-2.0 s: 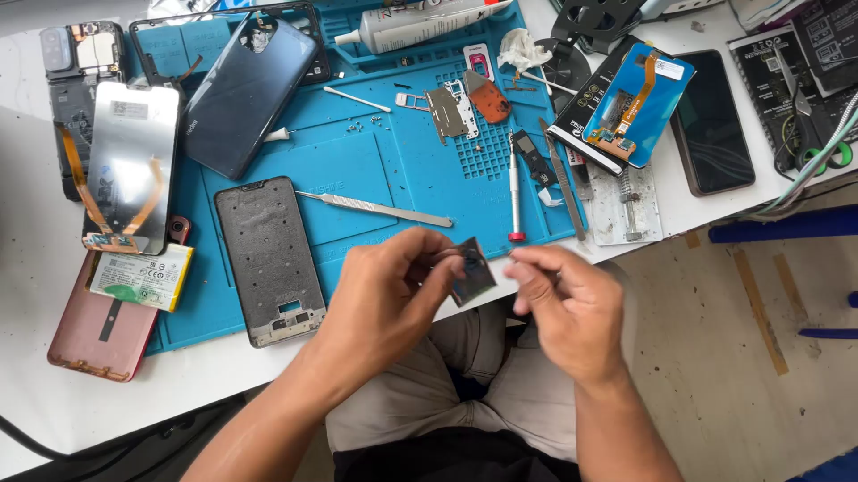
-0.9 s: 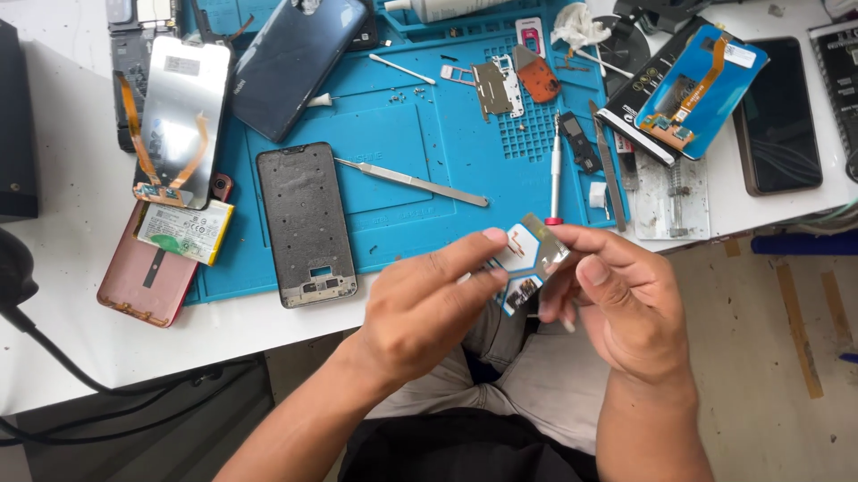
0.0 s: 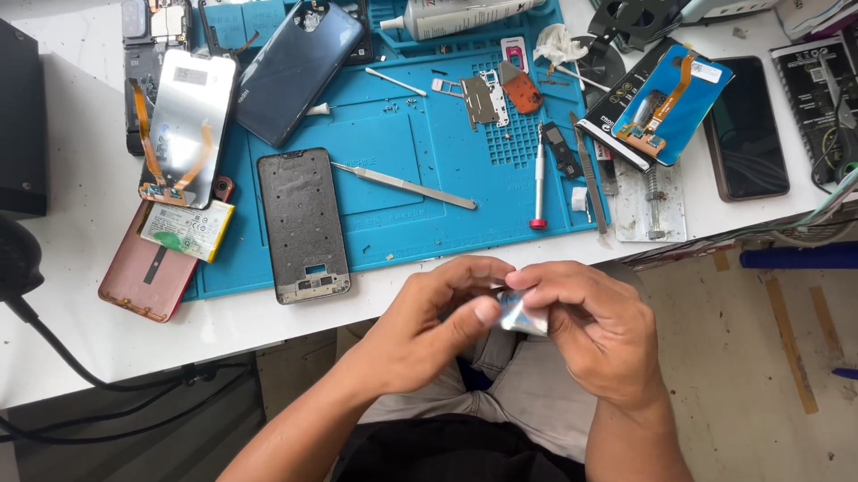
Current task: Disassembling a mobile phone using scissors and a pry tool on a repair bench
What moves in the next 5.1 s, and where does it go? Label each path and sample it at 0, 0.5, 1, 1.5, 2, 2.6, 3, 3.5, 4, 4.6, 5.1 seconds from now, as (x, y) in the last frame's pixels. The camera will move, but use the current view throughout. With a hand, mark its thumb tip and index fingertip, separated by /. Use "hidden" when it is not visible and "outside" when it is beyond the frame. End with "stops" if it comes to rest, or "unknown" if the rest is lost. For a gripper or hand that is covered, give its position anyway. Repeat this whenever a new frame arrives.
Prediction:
small foil parts packet: (520, 312) (517, 312) (502, 311) (496, 278) (498, 275) (477, 257) (474, 248) (483, 292) (494, 299) stops
black and green scissors: (845, 123) (845, 123) (845, 123) (845, 123) outside (549, 385) (532, 393) (548, 391) (544, 387) (551, 383) (552, 381)
left hand: (491, 308)/(516, 278) (510, 313)/(498, 330) (491, 312)/(492, 308) (495, 287)/(503, 268) (491, 284)/(503, 265) (460, 259)/(461, 259) (461, 255)/(458, 260) (473, 281)/(483, 277) (483, 294)/(494, 287) (486, 293)/(497, 296) (491, 294)/(503, 297)
right hand: (539, 299)/(526, 305) (546, 306)/(529, 297) outside/(852, 212) (845, 168)/outside outside (549, 437)/(535, 381) (540, 441)/(525, 388) (564, 442)/(541, 391) (550, 436)/(534, 399) (550, 432)/(543, 406) (551, 429)/(544, 406)

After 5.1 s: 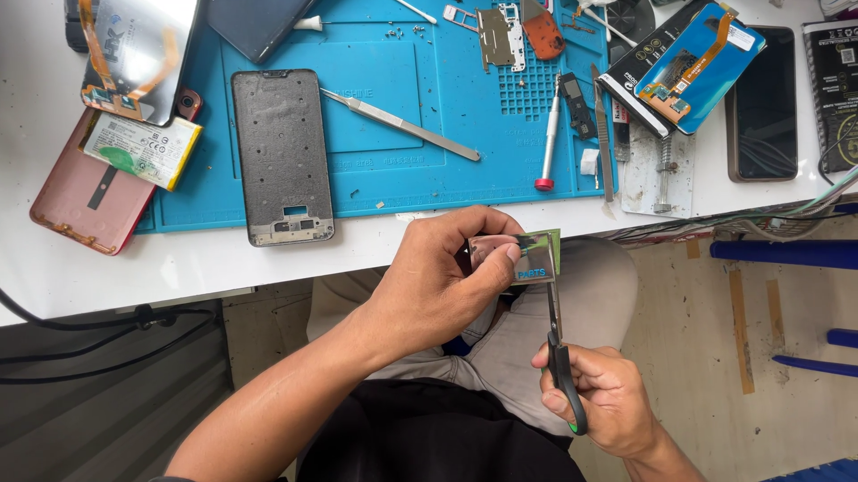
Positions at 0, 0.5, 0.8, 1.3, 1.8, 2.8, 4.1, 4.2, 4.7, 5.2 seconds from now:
small foil parts packet: (517, 257) (500, 245) (501, 255) (519, 244) (536, 242) (560, 280) (465, 208) (447, 197) (234, 117) (56, 51)
black and green scissors: (556, 345) (779, 290) outside outside outside stops
left hand: (510, 248)/(521, 253) (498, 231)/(498, 235) (500, 235)/(498, 249) (516, 227)/(516, 236) (534, 225)/(537, 232) (590, 332)/(574, 243) (475, 204)/(468, 142) (453, 188)/(445, 134) (5, 12)/outside (402, 187)/(400, 156)
right hand: (545, 394)/(538, 371) (747, 315)/(719, 342) outside (838, 147)/outside outside/(812, 282) (606, 266)/(590, 285) (565, 254)/(541, 248) (570, 257)/(548, 252) (558, 269)/(541, 264) (565, 252)/(547, 241)

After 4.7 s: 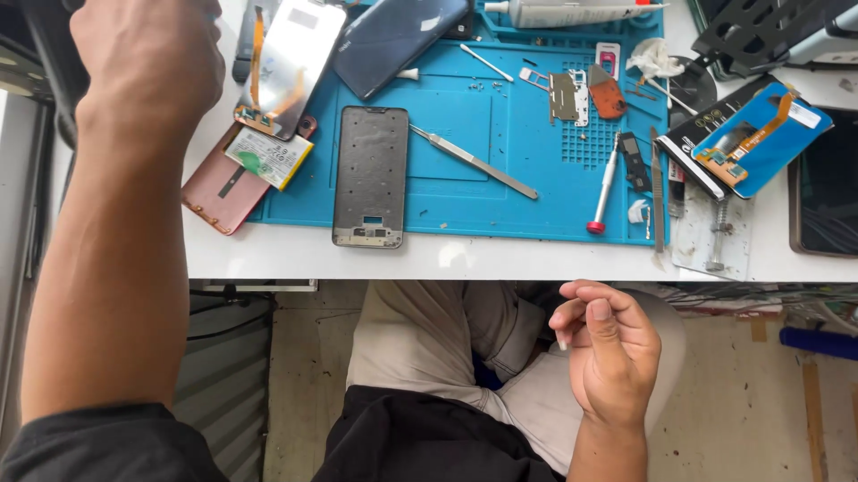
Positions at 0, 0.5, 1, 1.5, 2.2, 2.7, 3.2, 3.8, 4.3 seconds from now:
small foil parts packet: (338, 139) (217, 79) stops
dark grey phone midframe: (370, 177) (370, 177) (370, 177) (370, 177) (370, 177) (370, 177) (370, 177) (357, 177) (415, 206)
thin orange flex cable: hidden hidden (601, 325) (617, 354) (624, 360) (604, 362) (578, 299) (556, 297) (531, 293)
left hand: (198, 51)/(208, 33) (466, 207)/(469, 182) (592, 327)/(601, 325) (599, 359)/(594, 371) (602, 367)/(604, 376) (583, 354)/(587, 350) (424, 207)/(342, 146) (369, 222)/(317, 158) (374, 244)/(440, 194)
right hand: (597, 303)/(580, 297) (604, 285)/(588, 273) (610, 345)/(608, 338) (645, 374)/(639, 340) (647, 385)/(649, 362) (604, 358)/(599, 346) (579, 316)/(581, 307) (559, 312)/(558, 302) (540, 307)/(532, 287)

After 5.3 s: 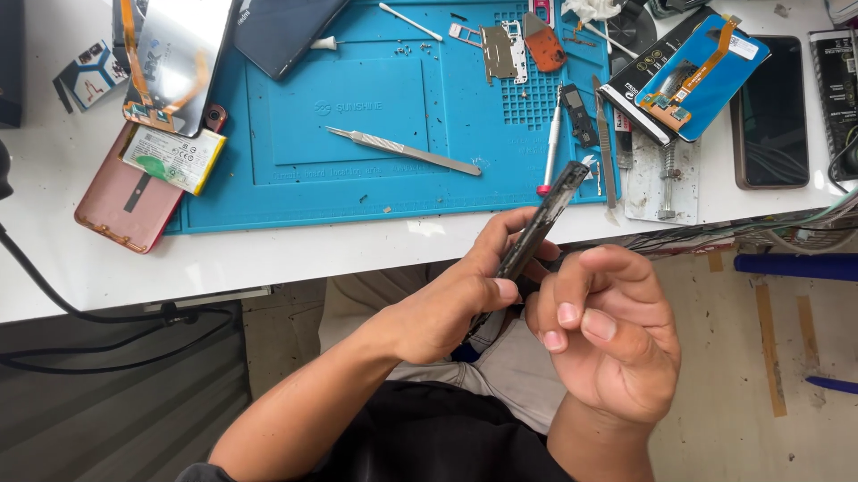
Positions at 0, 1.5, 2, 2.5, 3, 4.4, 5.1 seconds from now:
dark grey phone midframe: (536, 234) (573, 255) (573, 252) (601, 250) (602, 249) (615, 263) (627, 264)
thin orange flex cable: hidden (575, 291) (574, 285) (595, 284) (594, 279) (640, 294) (634, 299)
left hand: (503, 298)/(547, 220) (557, 316)/(562, 228) (555, 309)/(559, 230) (579, 302)/(587, 236) (580, 297)/(589, 235) (589, 314)/(598, 233) (599, 312)/(606, 234)
right hand: (595, 320)/(588, 264) (583, 287)/(602, 274) (575, 285)/(607, 262) (604, 286)/(617, 267) (605, 277)/(623, 263) (663, 291)/(655, 290) (654, 295)/(650, 296)

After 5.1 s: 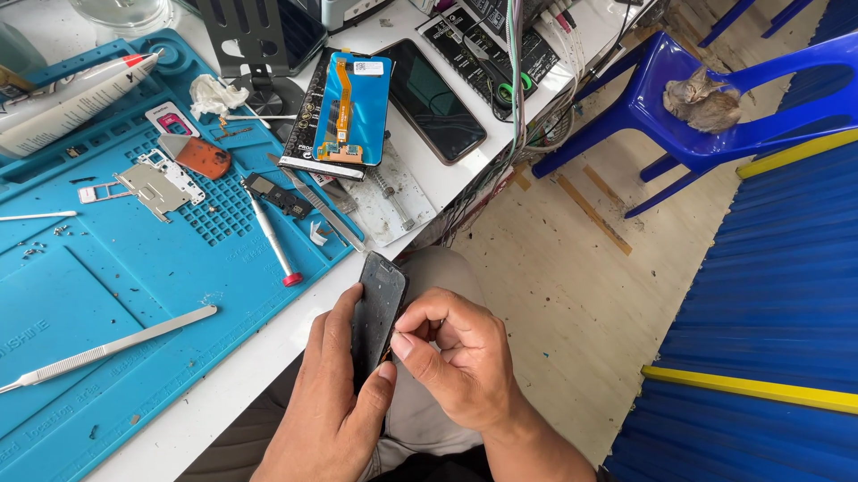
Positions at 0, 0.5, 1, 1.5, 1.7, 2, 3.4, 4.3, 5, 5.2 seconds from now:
dark grey phone midframe: (377, 313) (374, 314) (385, 310) (391, 313) (394, 317) stops
left hand: (387, 365)/(360, 286) (386, 374)/(364, 289) (396, 369)/(369, 284) (391, 373)/(381, 292) (390, 381)/(385, 298) (393, 387)/(390, 301) (395, 384)/(383, 302) (387, 377)/(384, 302) stops
right hand: (398, 337)/(402, 334) (398, 341)/(399, 334) (405, 336)/(410, 331) (408, 333)/(416, 322) (408, 335)/(418, 326) stops

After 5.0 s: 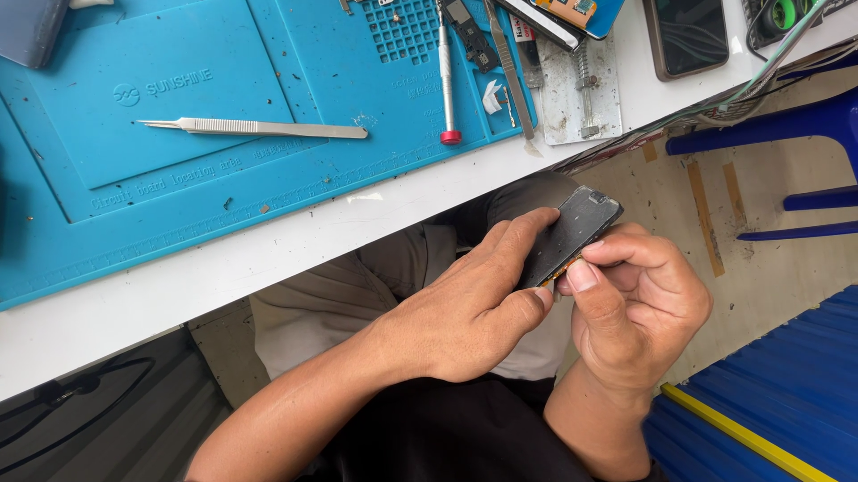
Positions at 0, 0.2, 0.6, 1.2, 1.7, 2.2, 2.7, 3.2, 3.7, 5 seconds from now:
dark grey phone midframe: (566, 238) (567, 239) (570, 243) (567, 245) (575, 255) (578, 250) (587, 255) (585, 254) (574, 251) (557, 298)
thin orange flex cable: (560, 270) (562, 271) (566, 273) (562, 271) (566, 277) (569, 284) (573, 292) (577, 287) (567, 282) (537, 280)
left hand: (542, 293)/(557, 217) (543, 295)/(560, 217) (542, 301)/(560, 220) (537, 300)/(559, 224) (541, 313)/(578, 235) (551, 315)/(570, 226) (560, 320)/(580, 228) (560, 318)/(574, 227) (550, 312)/(568, 228) (537, 312)/(587, 283)
right hand: (578, 266)/(591, 258) (581, 267)/(592, 258) (599, 278)/(594, 259) (589, 292)/(588, 257) (579, 289)/(598, 259) (581, 292)/(590, 280) (583, 297)/(596, 282) (584, 292)/(603, 274) (584, 287)/(591, 267) (612, 283)/(655, 219)

